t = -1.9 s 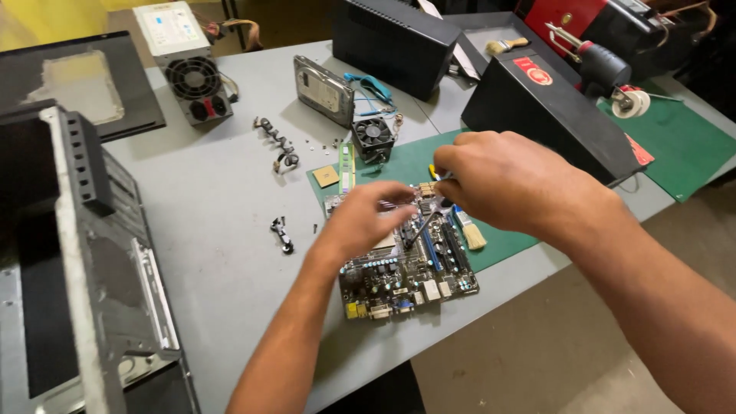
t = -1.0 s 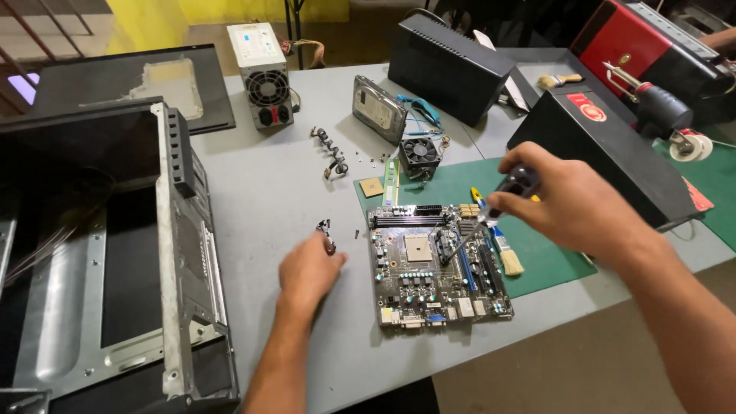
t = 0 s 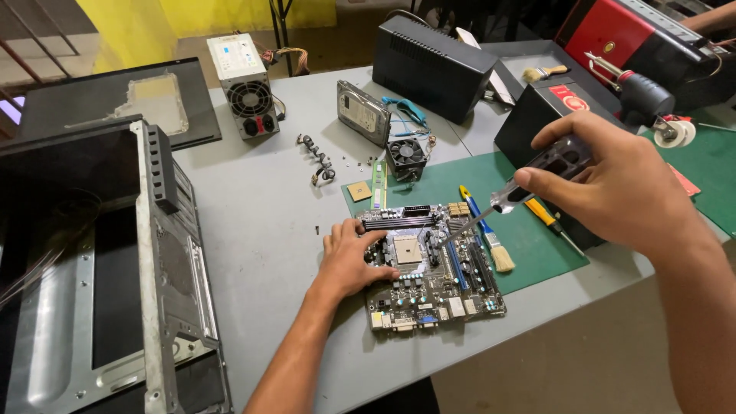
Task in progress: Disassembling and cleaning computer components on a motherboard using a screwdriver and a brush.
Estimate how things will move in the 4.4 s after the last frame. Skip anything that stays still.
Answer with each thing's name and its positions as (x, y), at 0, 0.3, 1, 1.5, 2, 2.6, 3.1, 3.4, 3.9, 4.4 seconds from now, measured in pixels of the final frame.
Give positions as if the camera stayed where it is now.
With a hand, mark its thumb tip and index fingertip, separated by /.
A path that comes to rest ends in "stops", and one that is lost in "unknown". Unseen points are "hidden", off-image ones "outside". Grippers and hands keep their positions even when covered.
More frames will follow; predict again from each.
clear-handled screwdriver: (507, 199) (505, 202) (503, 202) (465, 187) (458, 194) (430, 178) (405, 186) (399, 187) stops
black plastic cooler bracket: (377, 250) (377, 252) (382, 257) (382, 257) (382, 257) (378, 255) (375, 253) (374, 254) (371, 256) (362, 261)
small dark screw: (316, 230) (316, 230) (314, 231) (370, 238) (371, 240) (383, 238) hidden hidden hidden hidden
left hand: (402, 276)/(387, 232) (399, 276)/(381, 238) (319, 231)/(322, 227) (374, 244)/(371, 220) (376, 245)/(372, 220) (397, 279)/(376, 210) (393, 272)/(367, 207) (388, 276)/(365, 214) (388, 275)/(369, 216) (392, 274)/(373, 216)
right hand: (520, 179)/(538, 156) (519, 182)/(538, 163) (518, 179)/(536, 152) (492, 158)/(517, 137) (486, 171)/(508, 149) (443, 160)/(457, 119) (412, 170)/(422, 132) (408, 172)/(412, 125) (386, 166)/(414, 143) (390, 164)/(409, 153)

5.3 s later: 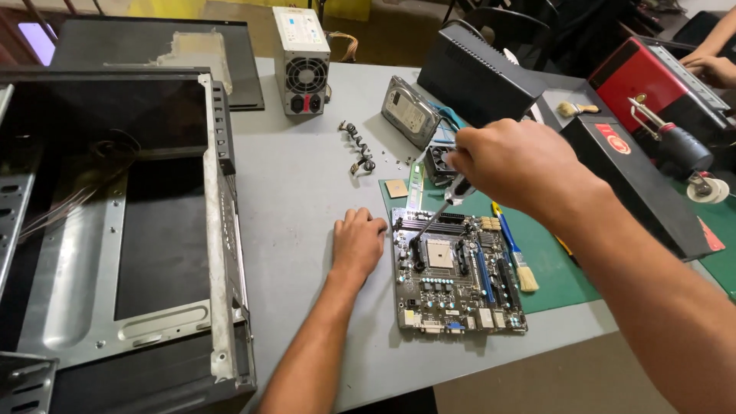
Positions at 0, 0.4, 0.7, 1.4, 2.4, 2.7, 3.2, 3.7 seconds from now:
left hand: (383, 236)/(384, 232) (385, 224)/(385, 218) (385, 226)/(390, 218) (392, 219)/(402, 222) (446, 215)/(448, 209) (453, 218)/(451, 219) (449, 218)/(455, 212) (451, 209)/(448, 214)
right hand: (462, 165)/(466, 161) (457, 169)/(473, 164) (467, 164)/(469, 154) (477, 153)/(490, 165) (480, 177)/(472, 167) (470, 182)/(482, 165) (483, 186)/(469, 165) (470, 165)/(474, 165)

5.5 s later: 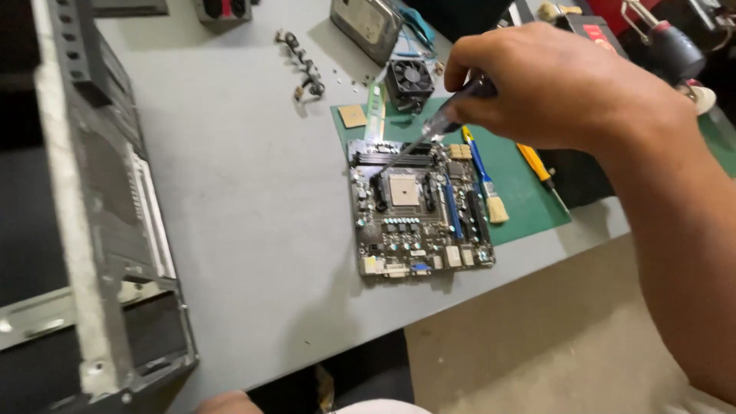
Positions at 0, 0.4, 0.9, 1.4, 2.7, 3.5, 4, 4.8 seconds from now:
clear-handled screwdriver: (435, 128) (435, 125) (428, 132) (442, 102) (487, 104) (480, 118) (488, 116) (466, 134)
small dark screw: hidden hidden hidden hidden (333, 189) (344, 198) (375, 187) (388, 203)
right hand: (453, 115)/(457, 91) (458, 108)/(459, 89) (433, 99)/(473, 86) (522, 102)/(528, 80) (537, 52)/(563, 28) (526, 66)/(562, 49) (533, 70)/(573, 8) (490, 104)/(506, 78)

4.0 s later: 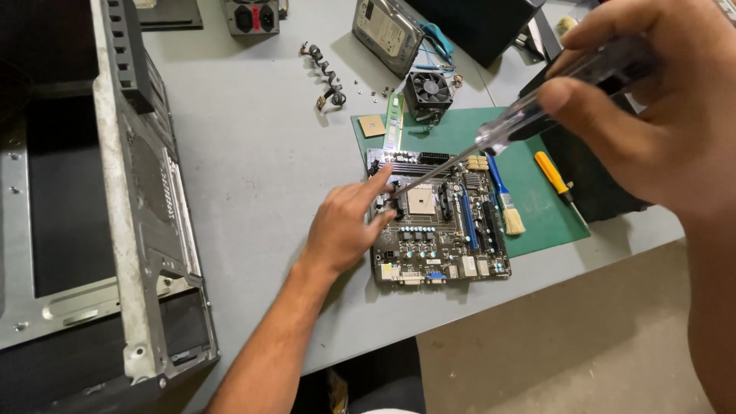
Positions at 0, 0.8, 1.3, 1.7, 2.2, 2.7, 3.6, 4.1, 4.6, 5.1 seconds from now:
clear-handled screwdriver: (497, 136) (476, 152) (468, 152) (463, 154) (444, 161) (452, 163) (448, 166) (456, 171) (497, 109) (504, 129)
small dark screw: (386, 199) (398, 216) (396, 214) (394, 215) hidden hidden hidden hidden hidden hidden
left hand: (396, 219)/(390, 165) (378, 212)/(383, 176) (379, 212)/(384, 179) (379, 212)/(387, 181) (429, 202)/(426, 166) (445, 180)/(451, 141) (445, 188)/(447, 184) (441, 192)/(456, 159) (515, 114)/(473, 35) (514, 45)/(478, 14)
right hand: (540, 93)/(579, 37) (499, 123)/(516, 99) (492, 122)/(507, 99) (479, 126)/(494, 105) (452, 149)/(464, 108) (485, 136)/(468, 120) (481, 152)/(474, 138) (486, 140)/(512, 136) (607, 120)/(510, 61) (588, 46)/(482, 20)

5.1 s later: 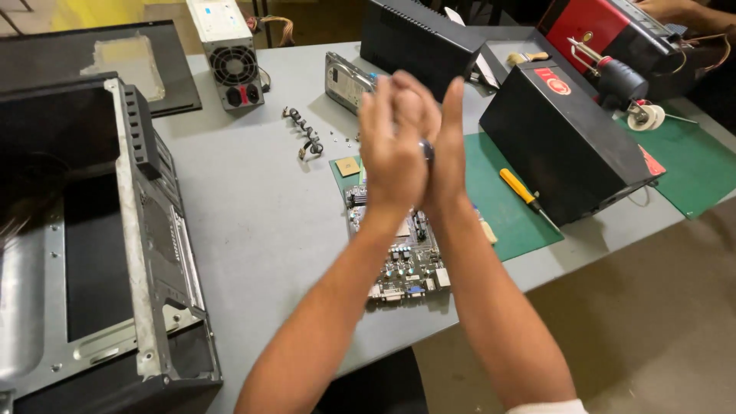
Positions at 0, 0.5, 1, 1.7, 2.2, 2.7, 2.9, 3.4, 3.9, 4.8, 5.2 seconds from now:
clear-handled screwdriver: (424, 153) (419, 138) (430, 131) (412, 173) (400, 199) (404, 147) (407, 127) (415, 147) (425, 130) (420, 153) (418, 162)
left hand: (407, 93)/(390, 74) (437, 130)/(416, 97) (430, 104)/(402, 74) (452, 116)/(456, 108) (458, 121)/(454, 105) (376, 91)/(393, 76) (423, 89)/(411, 66) (385, 61)/(354, 54) (445, 87)/(417, 59) (420, 106)/(405, 69) (370, 64)/(360, 42)
right hand: (459, 87)/(394, 78) (436, 131)/(411, 105) (476, 66)/(416, 62) unknown

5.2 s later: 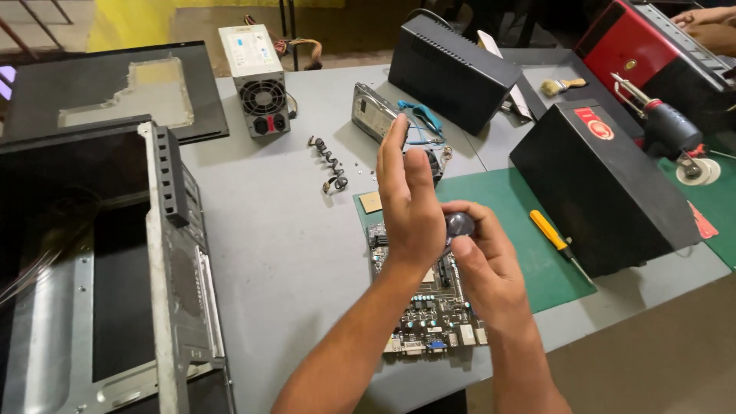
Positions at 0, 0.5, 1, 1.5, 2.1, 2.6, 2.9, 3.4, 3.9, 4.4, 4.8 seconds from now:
clear-handled screwdriver: (453, 233) (444, 237) (428, 217) (427, 220) (426, 220) (425, 222) (426, 220) (417, 217) (418, 211) (420, 217) (423, 216)
left hand: (415, 152)/(402, 115) (369, 174)/(379, 176) (407, 221)/(427, 201) (426, 231)/(427, 213) (424, 226)/(426, 212) (424, 225)/(427, 212) (426, 226)/(428, 213) (416, 226)/(425, 208) (410, 227)/(422, 209) (417, 229)/(422, 221) (420, 230)/(422, 222)
right hand: (462, 242)/(453, 205) (450, 202)/(461, 199) (442, 175)/(448, 182) (426, 179)/(432, 184) (441, 171)/(443, 176) (435, 172)/(440, 180) (435, 174)/(440, 182) (437, 185)/(428, 164) (436, 196)/(419, 171) (448, 215)/(436, 193) (447, 228)/(433, 211)

